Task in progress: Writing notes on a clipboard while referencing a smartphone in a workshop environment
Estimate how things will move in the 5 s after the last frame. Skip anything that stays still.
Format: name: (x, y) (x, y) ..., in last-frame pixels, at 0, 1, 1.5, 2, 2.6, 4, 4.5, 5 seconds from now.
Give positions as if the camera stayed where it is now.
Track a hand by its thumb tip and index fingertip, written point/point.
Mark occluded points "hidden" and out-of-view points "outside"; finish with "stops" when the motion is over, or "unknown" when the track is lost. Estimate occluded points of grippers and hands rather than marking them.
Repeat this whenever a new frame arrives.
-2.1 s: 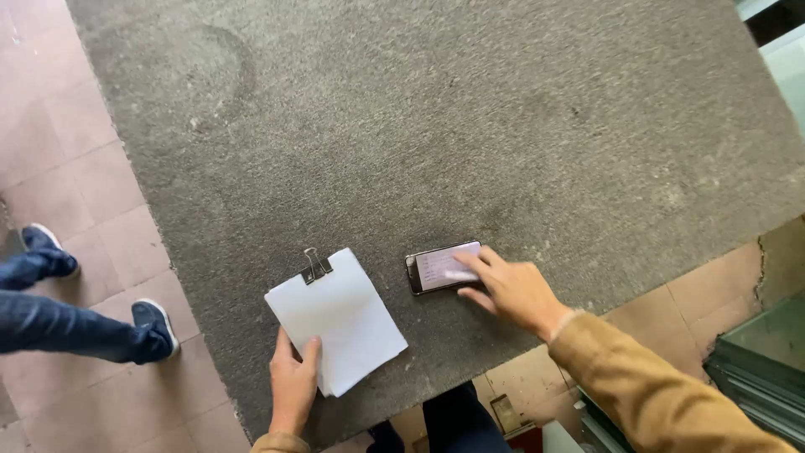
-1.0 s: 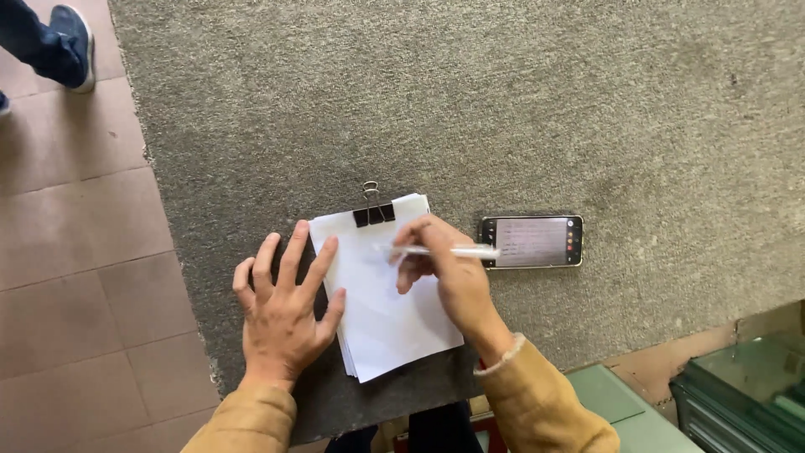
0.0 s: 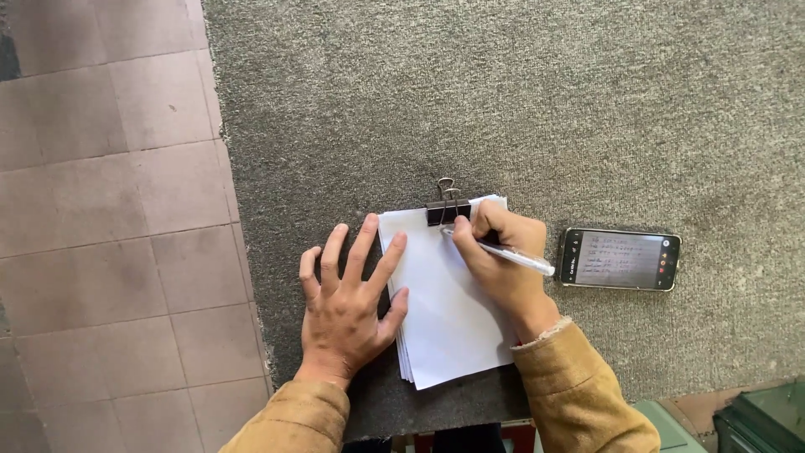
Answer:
white pen: (499, 250) (500, 252) (485, 259) (468, 265) (474, 262) (489, 260) stops
right hand: (458, 218)/(492, 249) (463, 218)/(494, 247) (443, 229)/(472, 255) (428, 236)/(459, 260) (432, 234)/(460, 259) (448, 230)/(478, 255) (452, 231)/(482, 258) (455, 227)/(480, 257)

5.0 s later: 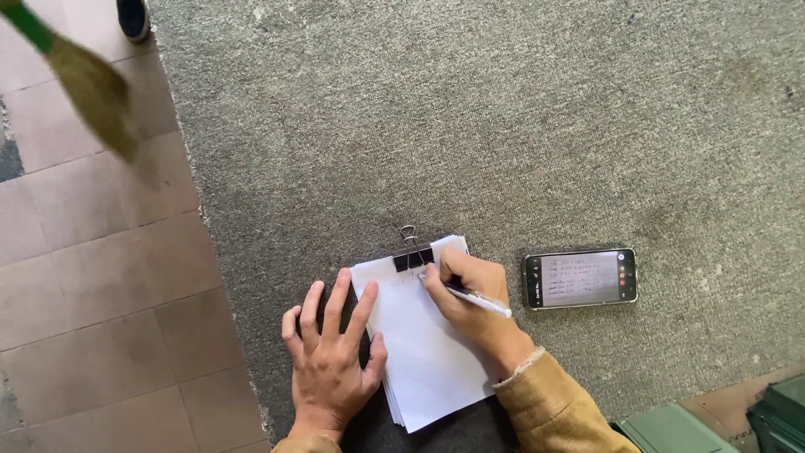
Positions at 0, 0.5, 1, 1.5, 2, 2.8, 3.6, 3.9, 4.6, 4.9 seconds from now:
white pen: (467, 294) (469, 296) (473, 294) (476, 295) (485, 289) (449, 306) (450, 308) (452, 309) (454, 311) (462, 308)
right hand: (428, 267)/(454, 293) (431, 267)/(460, 294) (436, 263)/(464, 291) (444, 263)/(470, 290) (452, 262)/(479, 287) (407, 280)/(437, 303) (410, 284)/(438, 305) (413, 282)/(441, 304) (417, 284)/(443, 309) (423, 282)/(448, 304)

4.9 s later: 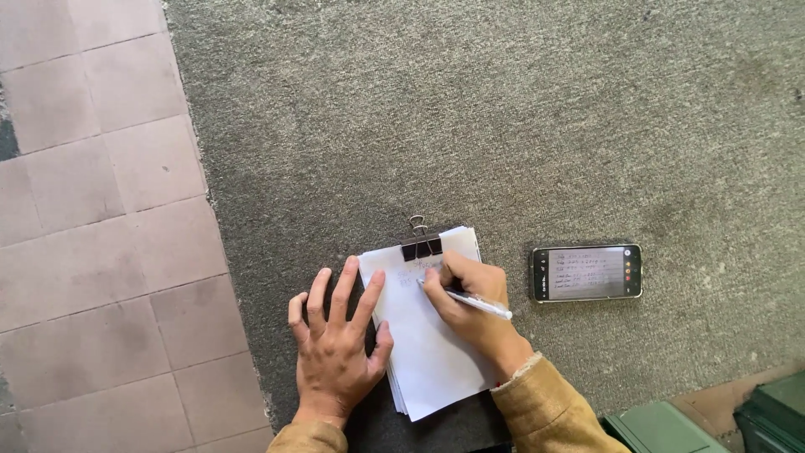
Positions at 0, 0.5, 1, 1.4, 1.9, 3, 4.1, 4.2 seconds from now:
white pen: (467, 299) (477, 298) (471, 299) (476, 297) (481, 295) (488, 294) (449, 315) (451, 315)
right hand: (427, 273)/(453, 295) (435, 271)/(465, 294) (430, 273)/(461, 295) (438, 271)/(468, 294) (444, 268)/(469, 291) (454, 265)/(481, 291) (409, 290)/(437, 309) (412, 287)/(440, 311)

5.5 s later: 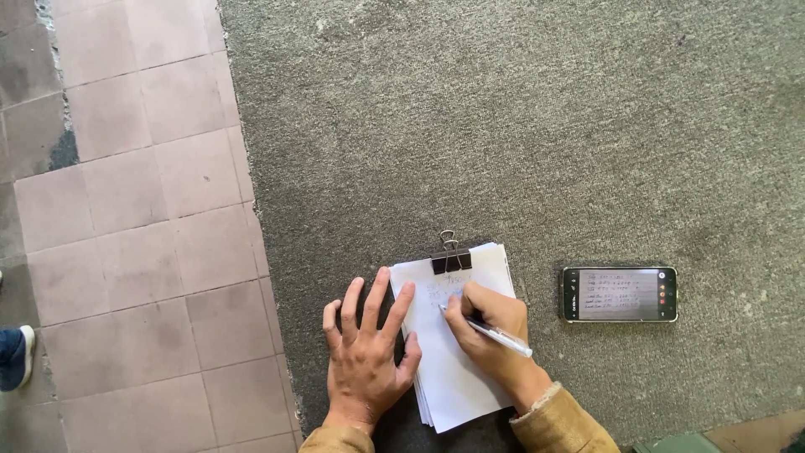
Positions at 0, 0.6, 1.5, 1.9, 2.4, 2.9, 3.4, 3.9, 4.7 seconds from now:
white pen: (487, 331) (494, 329) (511, 325) (516, 324) (517, 326) (519, 327) (523, 329) (529, 326) (504, 342)
right hand: (451, 299)/(479, 326) (458, 297)/(485, 323) (472, 292)/(498, 319) (478, 294)/(507, 320) (479, 291)/(504, 319) (483, 293)/(510, 321) (488, 291)/(514, 323) (494, 289)/(519, 320) (464, 312)/(494, 337)

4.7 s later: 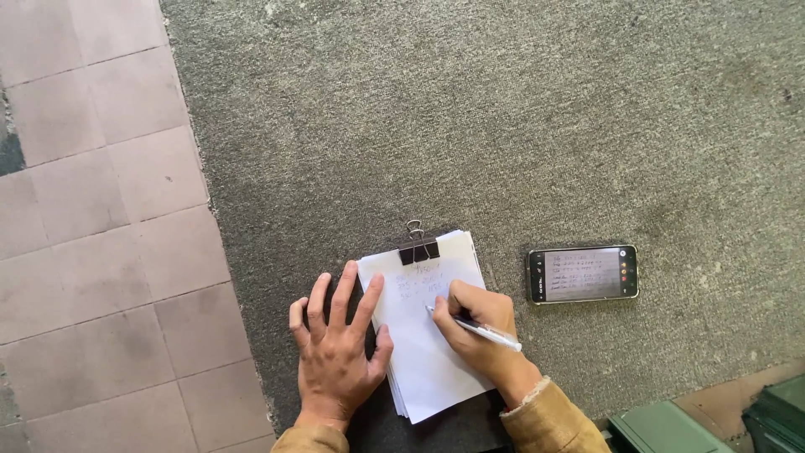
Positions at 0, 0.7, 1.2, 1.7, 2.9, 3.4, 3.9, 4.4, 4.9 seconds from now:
white pen: (475, 328) (480, 327) (473, 337) (463, 342) (468, 342) (482, 336) (497, 334) stops
right hand: (436, 301)/(465, 324) (441, 300)/(470, 324) (433, 308)/(460, 331) (423, 313)/(450, 336) (427, 314)/(456, 335) (439, 309)/(468, 330) (454, 304)/(483, 329) stops

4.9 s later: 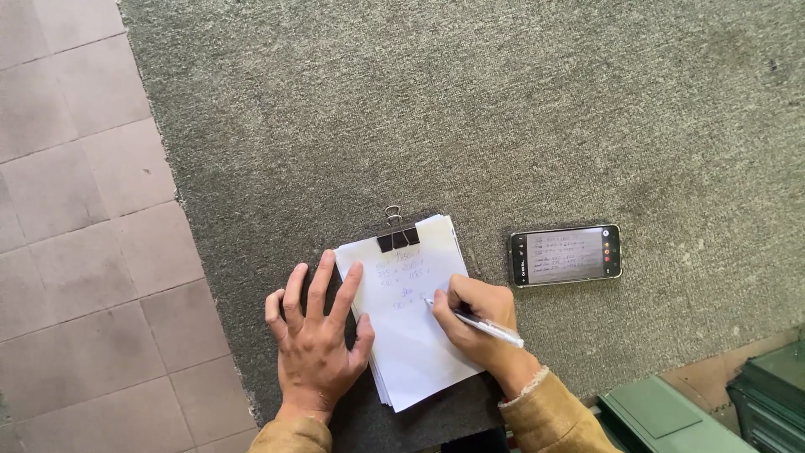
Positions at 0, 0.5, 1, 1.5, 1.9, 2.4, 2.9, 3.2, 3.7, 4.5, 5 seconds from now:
white pen: (477, 322) (479, 319) (486, 320) (488, 317) (487, 319) (444, 339) (448, 338) (448, 339) (453, 337) (463, 334) (475, 329)
right hand: (436, 293)/(465, 319) (439, 291)/(468, 316) (448, 287)/(474, 316) (450, 286)/(478, 314) (446, 287)/(475, 314) (402, 312)/(432, 333) (406, 312)/(436, 331) (407, 313)/(437, 332) (413, 309)/(442, 331) (425, 305)/(452, 329) (433, 302)/(462, 325)

